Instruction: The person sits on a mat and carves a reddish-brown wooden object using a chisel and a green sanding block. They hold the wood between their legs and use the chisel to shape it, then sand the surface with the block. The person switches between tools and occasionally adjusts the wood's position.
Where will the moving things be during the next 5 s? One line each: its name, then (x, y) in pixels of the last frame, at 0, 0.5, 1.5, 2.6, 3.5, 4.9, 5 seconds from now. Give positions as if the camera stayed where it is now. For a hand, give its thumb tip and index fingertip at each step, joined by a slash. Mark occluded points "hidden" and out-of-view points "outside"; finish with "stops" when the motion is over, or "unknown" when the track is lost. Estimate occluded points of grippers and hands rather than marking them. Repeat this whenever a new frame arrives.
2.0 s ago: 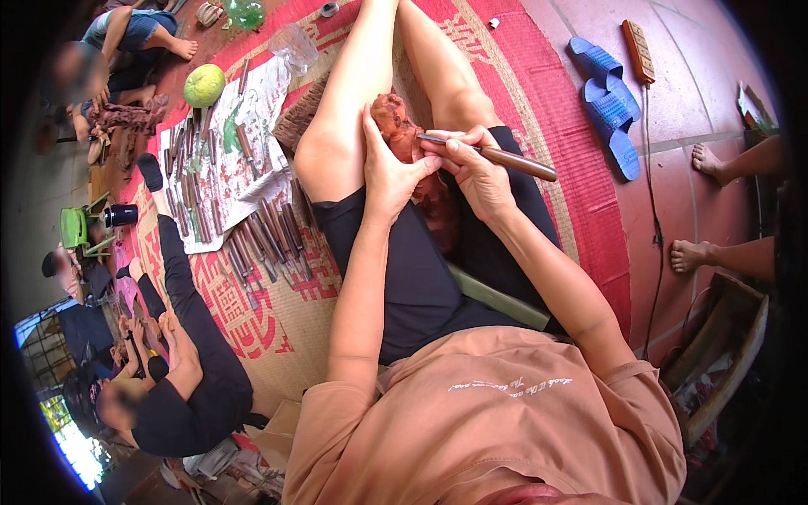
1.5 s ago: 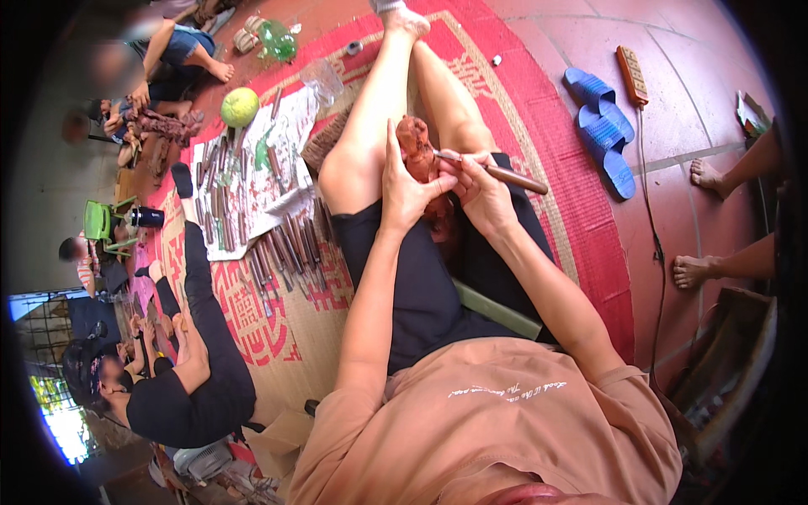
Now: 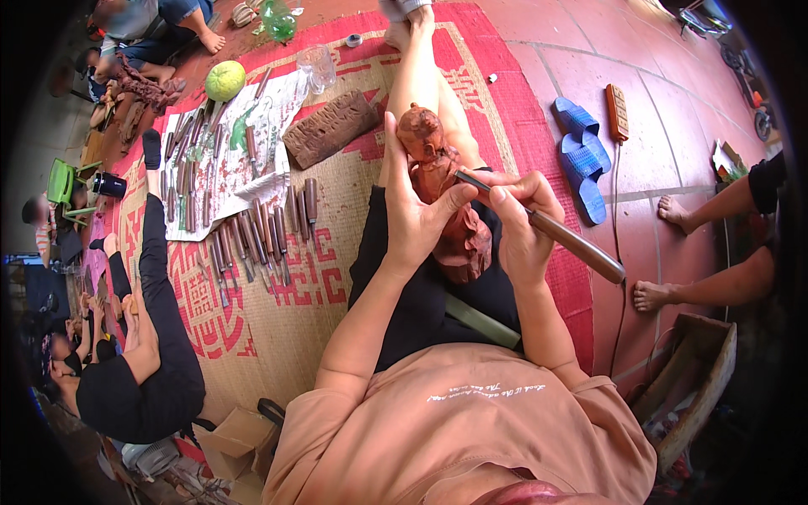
reddish-brown wooden figurine: (443, 189) (442, 192) (439, 190) (437, 190) (425, 197) (409, 191) (410, 192)
flat chisel with brown handle: (543, 226) (536, 214) (527, 208) (518, 200) (512, 215) (491, 198) (492, 201)
left hand: (476, 189)/(389, 116) (474, 185)/(389, 118) (474, 186)/(387, 120) (472, 186)/(386, 122) (423, 218)/(391, 119) (364, 145)/(356, 117) (377, 166)/(353, 120)
right hand: (495, 187)/(506, 200) (489, 186)/(498, 197) (482, 186)/(493, 192) (477, 185)/(486, 185) (470, 190)/(473, 191) (458, 176)/(461, 181) (456, 179)/(460, 184)

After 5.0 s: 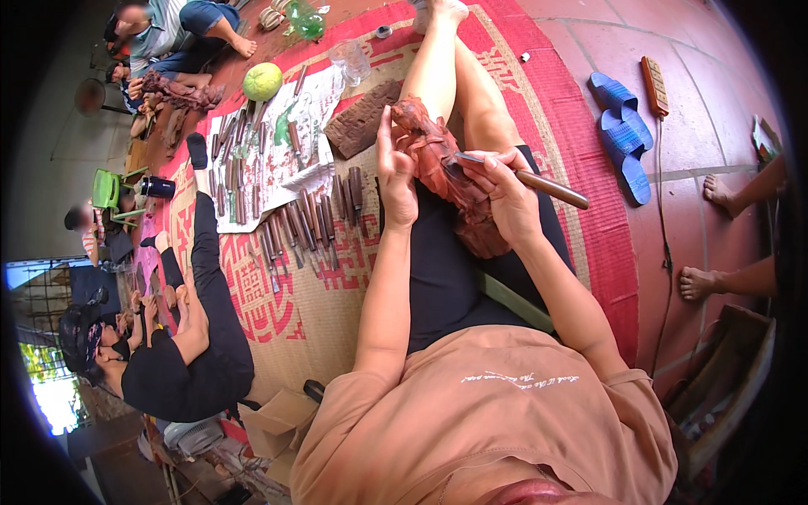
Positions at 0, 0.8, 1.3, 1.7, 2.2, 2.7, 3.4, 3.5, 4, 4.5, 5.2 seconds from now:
reddish-brown wooden figurine: (444, 173) (430, 169) (457, 145) (444, 150) (446, 159) (446, 159) (446, 159) (446, 159) (446, 159) (470, 136) (465, 112)
flat chisel with brown handle: (528, 179) (509, 181) (551, 169) (532, 165) (531, 161) (331, 180) (342, 209) hidden hidden hidden hidden
long green block: (516, 304) (516, 304) (516, 304) (516, 304) (516, 304) (516, 304) (514, 284) (514, 281) (512, 268) (570, 259) (586, 252)
left hand: (410, 149)/(386, 107) (434, 166)/(379, 113) (475, 160)/(450, 102) (463, 167)/(435, 110) (427, 165)/(411, 129) (334, 183)/(344, 169) (356, 225)/(349, 210) (360, 225)/(355, 214) (360, 234)/(357, 228) (464, 81)/(456, 69) (468, 133)/(438, 112)
right hand: (491, 159)/(496, 164) (479, 167)/(484, 171) (520, 150)/(522, 153) (505, 149)/(506, 153) (491, 167)/(494, 174) (476, 260)/(477, 239) (501, 278)/(487, 259) (501, 278)/(486, 257) (524, 276)/(512, 240) (576, 296)/(578, 252) (585, 285)/(591, 250)

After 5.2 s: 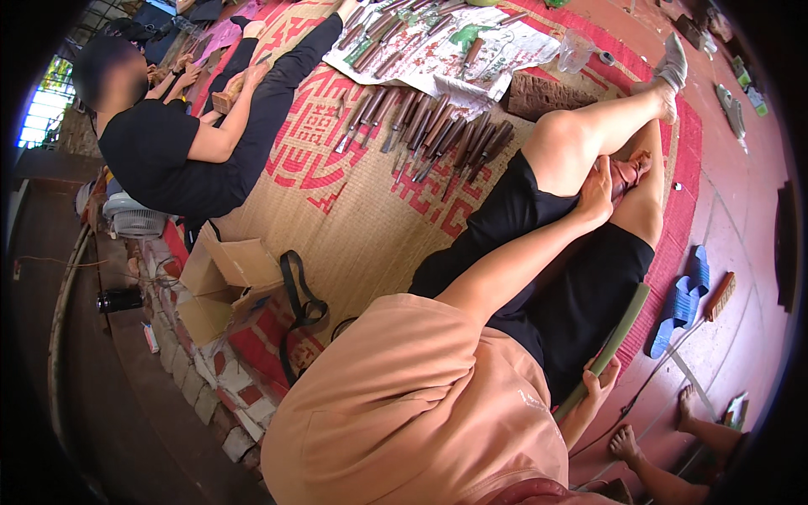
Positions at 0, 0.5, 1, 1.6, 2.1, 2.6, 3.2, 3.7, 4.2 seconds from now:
reddish-brown wooden figurine: (621, 177) (620, 240) (600, 265) (598, 249) (572, 248) (580, 263) (561, 240) (563, 250) (561, 241)
long green block: (607, 351) (608, 353) (612, 350) (610, 348) (605, 345) (607, 382) (611, 373) (632, 306) (626, 318)
left hand: (605, 190)/(604, 155) (596, 268)/(602, 205) (582, 286)/(593, 248) (616, 276)/(614, 266) (586, 219)/(588, 224) (582, 236)/(591, 226) (551, 217)/(563, 209) (575, 234)/(573, 223) (438, 160)/(437, 155)
right hand: (587, 372)/(607, 352) (591, 372)/(609, 352) (594, 369)/(610, 351) (589, 366)/(608, 349) (591, 361)/(605, 339) (596, 394)/(614, 363) (603, 390)/(612, 358) (632, 314)/(630, 282) (623, 315)/(626, 287)

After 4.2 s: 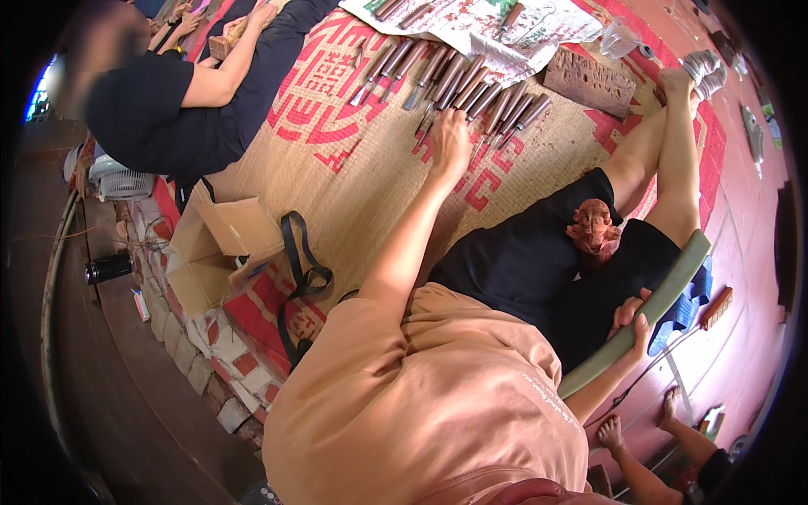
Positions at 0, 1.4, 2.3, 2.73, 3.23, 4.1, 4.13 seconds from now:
gouge chisel with dark wooden handle: (467, 104) (633, 294) (616, 300) (578, 197) (618, 165) (607, 151) (605, 151)
long green block: (644, 318) (602, 367) (600, 363) (601, 362) (603, 371) (605, 357) (605, 357)
left hand: (462, 124)/(461, 119) (644, 332)/(658, 320) (628, 330)/(641, 315) (593, 216)/(598, 192) (633, 182)/(614, 171) (627, 165)/(602, 159) (626, 164)/(600, 158)
right hand: (642, 316)/(646, 287) (585, 367)/(598, 354) (587, 359)/(597, 349) (590, 356)/(598, 347) (591, 365)/(599, 358) (594, 353)/(600, 346) (594, 353)/(599, 345)

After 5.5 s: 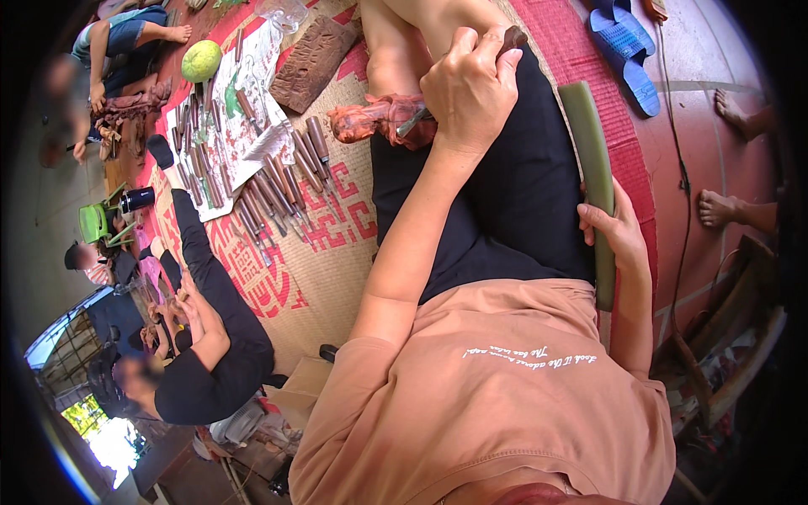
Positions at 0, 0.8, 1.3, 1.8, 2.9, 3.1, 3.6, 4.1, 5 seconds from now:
long green block: (596, 189) (593, 139) (595, 144) (594, 133) (593, 128) (594, 127) (593, 135) stops
right hand: (579, 206)/(581, 176) (581, 163)/(590, 123) (574, 164)/(581, 130) (573, 152)/(580, 113) stops

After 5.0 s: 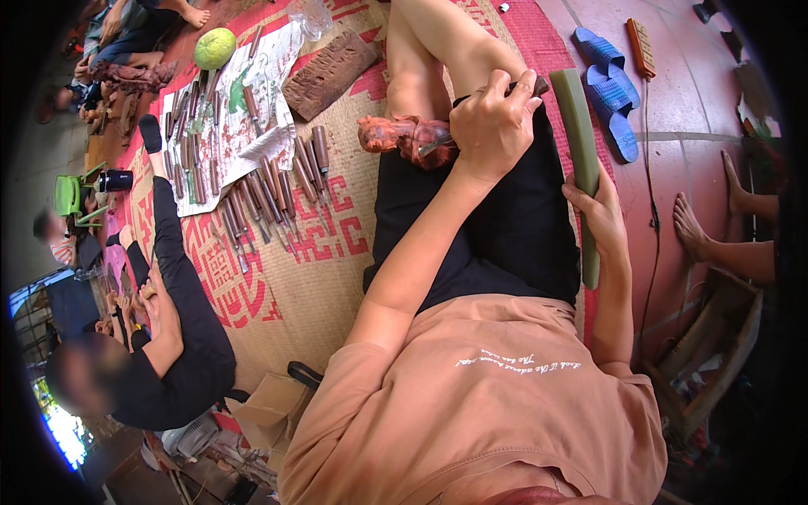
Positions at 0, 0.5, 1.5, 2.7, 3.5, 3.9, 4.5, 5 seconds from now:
gouge chisel with dark wooden handle: (486, 117) (484, 118) (503, 140) (493, 131) (502, 140) (492, 186) (337, 151) (324, 149)
long green block: (583, 173) (580, 176) (579, 191) (583, 190) (579, 202) (567, 199) hidden hidden
left hand: (534, 101)/(531, 76) (534, 102)/(528, 78) (567, 143)/(559, 114) (554, 124)/(539, 102) (565, 148)/(558, 123) (549, 205)/(548, 175) (353, 154)/(335, 135) (347, 166)/(330, 151)
right hand: (563, 189)/(570, 154) (561, 193)/(566, 157) (557, 209)/(565, 170) (560, 205)/(568, 170) (561, 221)/(569, 190) (555, 221)/(566, 195) (547, 223)/(553, 211) (537, 153)/(530, 137)

